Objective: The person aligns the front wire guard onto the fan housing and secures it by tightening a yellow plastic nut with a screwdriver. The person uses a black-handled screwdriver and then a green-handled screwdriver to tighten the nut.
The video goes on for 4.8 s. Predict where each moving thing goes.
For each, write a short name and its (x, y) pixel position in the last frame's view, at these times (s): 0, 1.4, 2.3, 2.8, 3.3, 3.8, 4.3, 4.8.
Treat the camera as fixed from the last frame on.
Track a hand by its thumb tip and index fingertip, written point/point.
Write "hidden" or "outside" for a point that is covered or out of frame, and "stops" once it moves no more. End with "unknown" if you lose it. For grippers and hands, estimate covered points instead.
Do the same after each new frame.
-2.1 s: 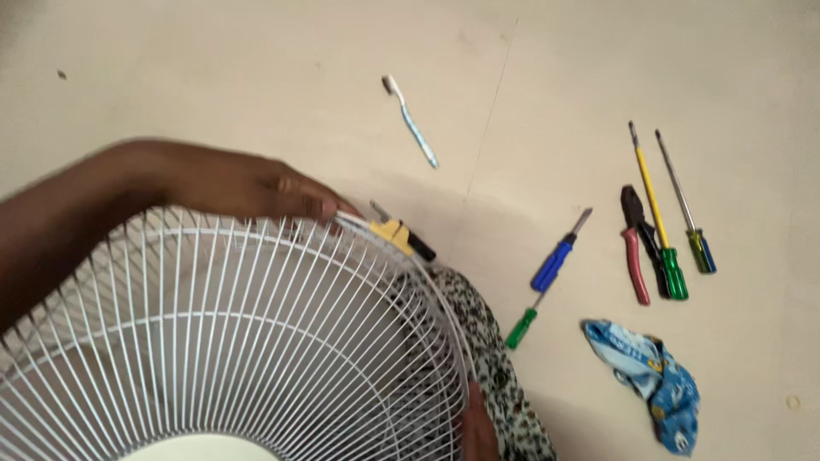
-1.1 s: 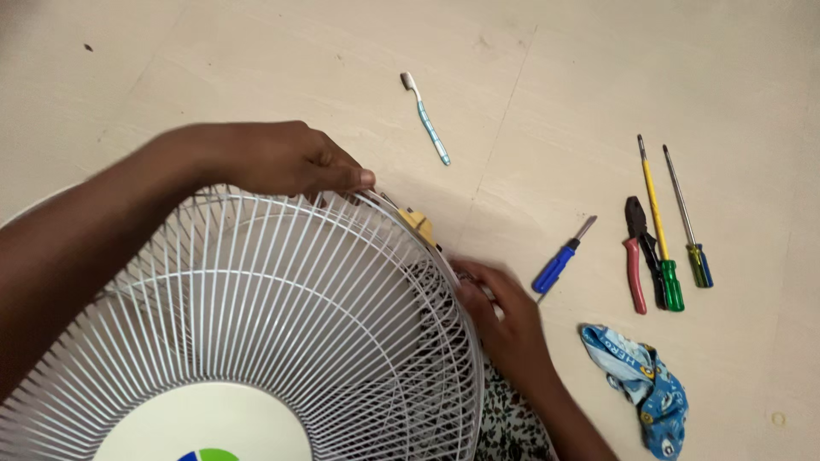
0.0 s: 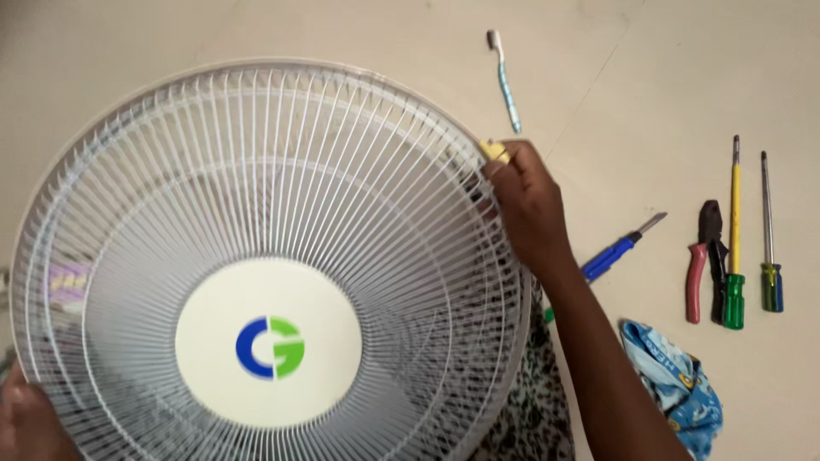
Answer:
white wire fan guard: (269, 314) (278, 335) (271, 301) (278, 302) (278, 298) (275, 286) (273, 268) (295, 225)
fan rim ring with yellow fastener: (495, 152) (500, 165) (494, 164) (502, 176) (498, 167) (488, 164) (489, 165) (498, 164)
left hand: (18, 329)/(18, 293) outside/(8, 341) (221, 132)/(202, 69) (448, 128)/(400, 148) (445, 123)/(411, 141) (448, 126)/(408, 146) (448, 119)/(420, 138) (456, 122)/(428, 156)
right hand: (493, 162)/(482, 164) (500, 174)/(486, 170) (500, 174)/(489, 159) (504, 182)/(502, 158) (422, 239)/(492, 176) (449, 218)/(475, 189) (457, 187)/(475, 185) (459, 195)/(487, 193)

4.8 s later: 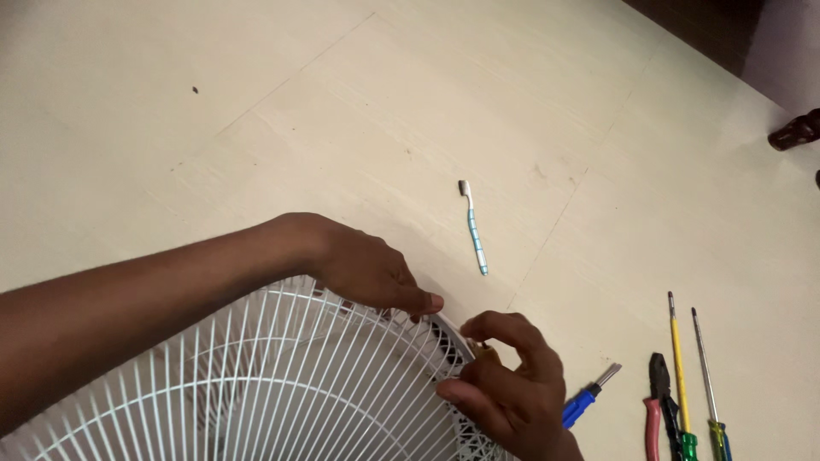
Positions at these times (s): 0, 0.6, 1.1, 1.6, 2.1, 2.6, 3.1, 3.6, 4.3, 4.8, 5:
white wire fan guard: (256, 416) (250, 425) (243, 426) (242, 418) (225, 414) (220, 414) (225, 413) (220, 417) (231, 418) (271, 393) (282, 384)
fan rim ring with yellow fastener: (479, 350) (463, 339) (469, 341) (468, 340) (465, 342) (463, 340) (463, 336) (460, 338) (463, 342) (479, 347) (479, 347)
left hand: (440, 310)/(407, 317) (439, 304)/(406, 303) (439, 303)/(409, 306) (445, 282)/(413, 307) (273, 255)/(293, 238) (220, 274)/(249, 230) (218, 273)/(231, 231) (184, 242)/(186, 230) (338, 252)/(376, 244) (442, 293)/(465, 315) (441, 290)/(459, 315)
right hand: (441, 389)/(467, 377) (474, 338)/(459, 364) (485, 338)/(462, 319) (478, 344)/(461, 325) (476, 342)/(459, 324) (472, 340)/(457, 320) (472, 335)/(454, 315) (472, 340)/(451, 318) (474, 343)/(451, 318) (501, 361)/(482, 330) (504, 380)/(483, 345)

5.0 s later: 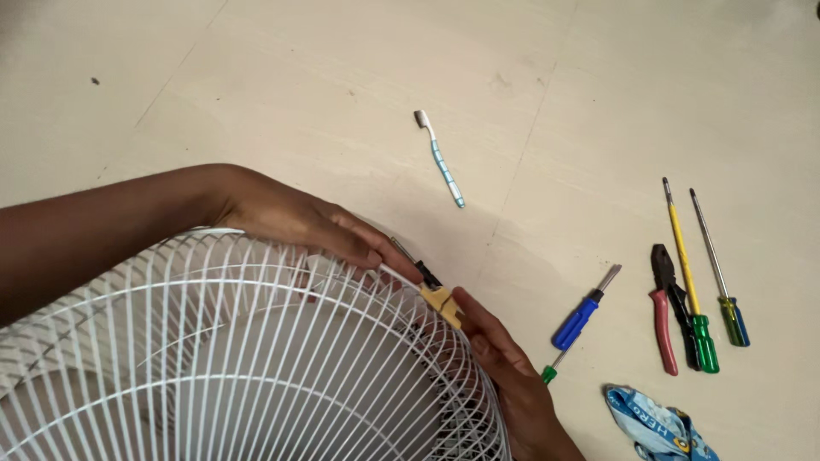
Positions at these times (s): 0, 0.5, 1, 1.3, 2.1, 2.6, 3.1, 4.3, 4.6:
white wire fan guard: (231, 397) (241, 385) (285, 350) (282, 346) (319, 322) (345, 316) (369, 313) (344, 302) (343, 303)
fan rim ring with yellow fastener: (442, 303) (434, 322) (425, 313) (424, 311) (424, 310) (422, 309) (430, 312) stops
black-handled screwdriver: (424, 271) (424, 271) (424, 271) (424, 271) (424, 271) (502, 264) (507, 341) (505, 346) (495, 354)
small green-handled screwdriver: (551, 371) (551, 371) (551, 371) (565, 387) (566, 282) (565, 291) stops
blue-handled screwdriver: (582, 312) (582, 312) (582, 312) (582, 312) (596, 303) stops
left hand: (377, 258)/(413, 275) (429, 317)/(424, 324) (423, 308)/(424, 321) (425, 308)/(417, 321) (418, 309)/(400, 318) (418, 309)/(400, 318) (428, 313)/(414, 321) (432, 319)/(421, 319) (426, 318)/(412, 315)
right hand: (476, 329)/(454, 295) (459, 346)/(469, 310) (584, 323)/(586, 329) (548, 384)/(570, 387) (546, 286)/(560, 271) (496, 289)/(497, 277) (502, 365)/(495, 350) (492, 368)/(495, 368) (488, 397)/(498, 362)

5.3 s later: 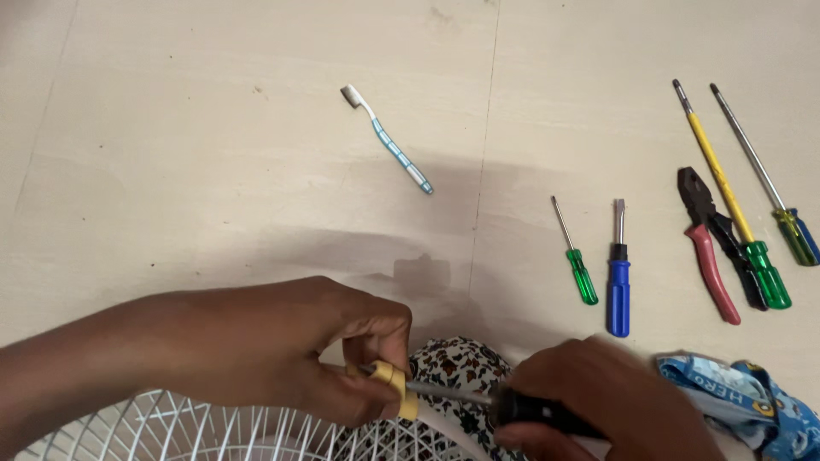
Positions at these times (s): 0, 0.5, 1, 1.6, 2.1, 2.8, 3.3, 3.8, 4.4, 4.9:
white wire fan guard: (243, 438) (251, 444) outside outside outside (233, 454) (255, 445) stops
fan rim ring with yellow fastener: (395, 388) (394, 384) (391, 376) (400, 376) (394, 378) (386, 392) (385, 385) stops
black-handled screwdriver: (505, 405) (498, 413) (493, 403) (500, 404) (492, 424) (497, 436) (500, 417) (493, 414) (492, 415) (495, 396)
left hand: (385, 420)/(379, 402) (382, 415)/(377, 399) (389, 414)/(381, 399) (386, 404)/(371, 391) (375, 405)/(359, 391) (376, 422)/(372, 403) (379, 418)/(371, 403) (373, 413)/(363, 397) (382, 401)/(364, 390) (398, 412)/(386, 400)
right hand: (504, 430)/(516, 405) (511, 420)/(524, 414) (515, 403)/(518, 395) (531, 425)/(535, 382) (516, 422)/(532, 410) (516, 408)/(521, 433) (507, 450)/(514, 397) (495, 411)/(513, 426) (503, 421)/(517, 412) (500, 435)/(514, 381)

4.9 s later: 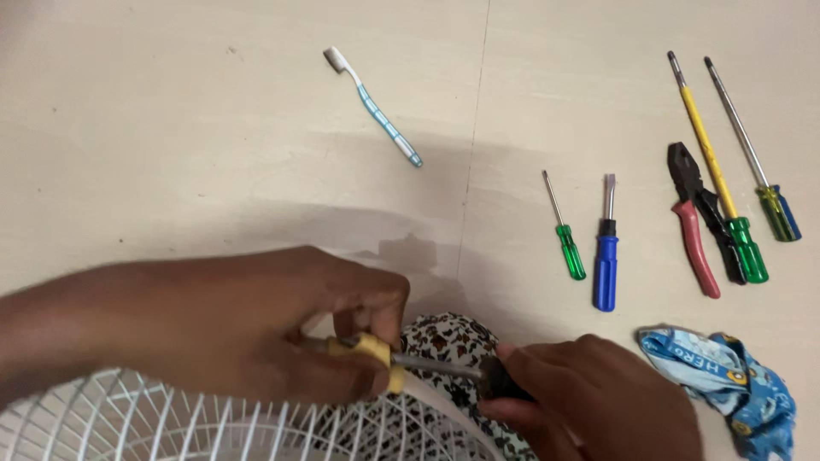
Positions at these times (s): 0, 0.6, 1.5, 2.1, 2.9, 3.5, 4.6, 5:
white wire fan guard: (237, 429) outside outside outside (238, 448) (234, 457) outside (256, 420)
black-handled screwdriver: (492, 376) (492, 397) (506, 386) (496, 397) (487, 403) (501, 382) (502, 384) (515, 364)
left hand: (393, 393)/(380, 380) (383, 393)/(376, 376) (379, 379)/(370, 364) (384, 384)/(375, 367) (377, 388)/(372, 372) (380, 376)/(369, 363) (376, 387)/(358, 358) (371, 370)/(378, 365)
right hand: (491, 415)/(507, 362) (518, 410)/(524, 395) (523, 401)/(533, 369) (521, 372)/(520, 400) (525, 377)/(520, 418) (514, 402)/(526, 365) (526, 355)/(520, 370) (531, 390)/(540, 343)

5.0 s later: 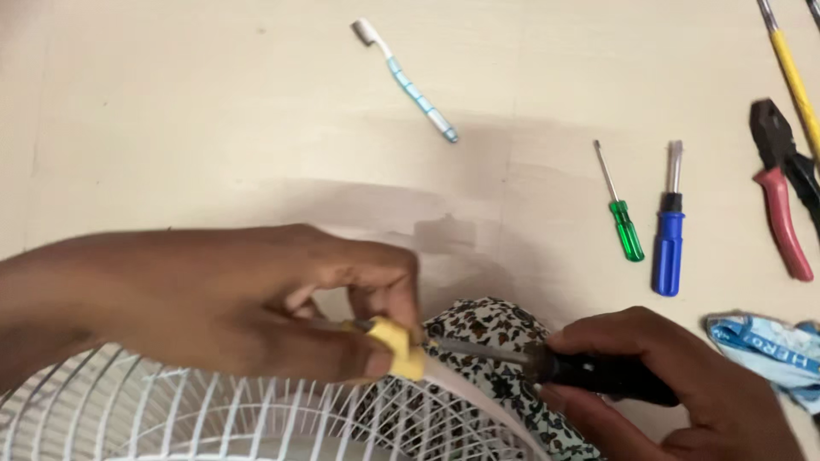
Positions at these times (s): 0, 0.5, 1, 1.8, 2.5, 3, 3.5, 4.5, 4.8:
white wire fan guard: (263, 423) (258, 410) (254, 397) (296, 349) (214, 375) (201, 378) (315, 340) outside outside
fan rim ring with yellow fastener: (395, 347) (345, 360) (364, 369) (345, 377) (275, 406) (235, 398) (369, 365) (377, 343) (381, 355)
black-handled screwdriver: (543, 364) (556, 252) (579, 270) stops
small green-handled screwdriver: (621, 216) (596, 219) (544, 391) (446, 424) hidden hidden (461, 422) (516, 371) (512, 370)
left hand: (377, 373)/(388, 367) (359, 365)/(362, 356) (364, 389)/(364, 383) (334, 402)/(345, 385) (318, 398)/(312, 409) (289, 391)/(288, 397) (379, 377)/(376, 379) (369, 374)/(364, 362) (371, 389)/(371, 369)
right hand: (565, 391)/(574, 339) (573, 251)/(599, 233) (561, 357)/(545, 341) (502, 438)/(481, 423) unknown

